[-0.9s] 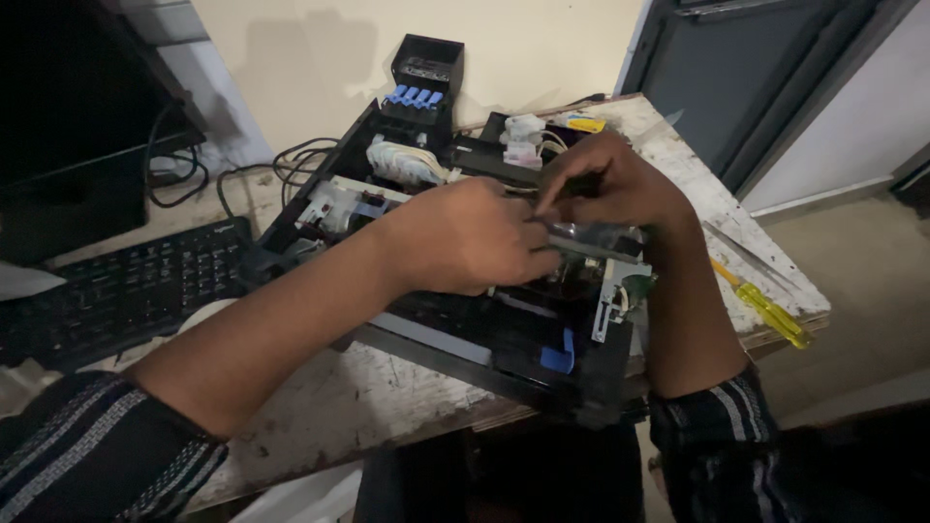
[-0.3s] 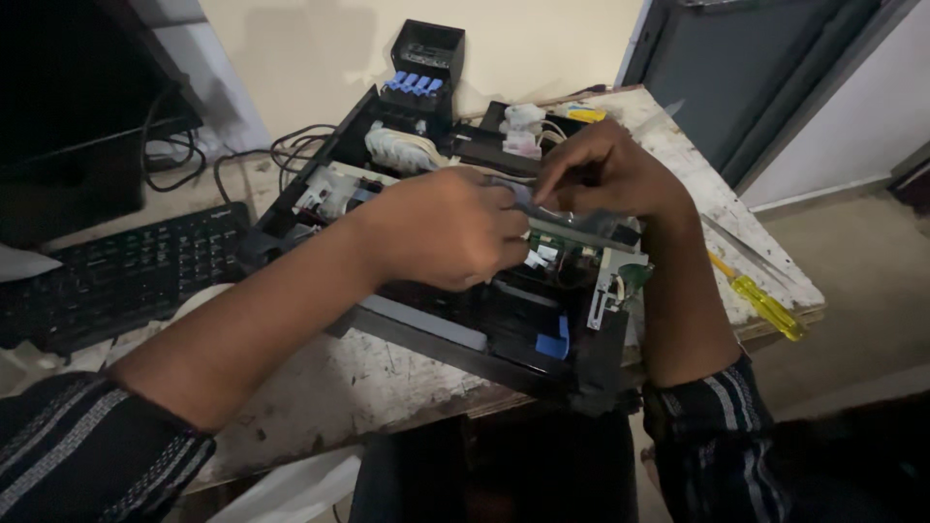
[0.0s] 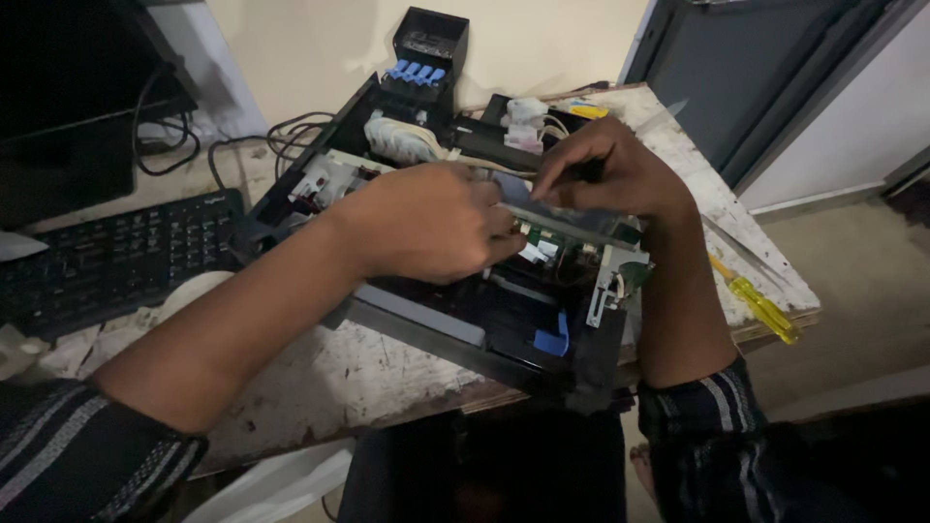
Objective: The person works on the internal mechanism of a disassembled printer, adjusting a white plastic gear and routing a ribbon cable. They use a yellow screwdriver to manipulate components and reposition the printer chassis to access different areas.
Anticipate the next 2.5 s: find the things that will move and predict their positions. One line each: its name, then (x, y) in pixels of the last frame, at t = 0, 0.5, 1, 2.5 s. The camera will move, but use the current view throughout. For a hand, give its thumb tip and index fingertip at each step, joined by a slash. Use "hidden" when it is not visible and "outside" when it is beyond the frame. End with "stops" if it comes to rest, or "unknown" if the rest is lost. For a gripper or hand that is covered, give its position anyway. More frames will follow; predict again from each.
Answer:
white flat ribbon cable: (533, 253) (537, 251) (530, 245) (552, 247)
left hand: (489, 245)/(503, 233) (475, 240)/(514, 223) (472, 246)/(514, 239) (526, 262)/(525, 253)

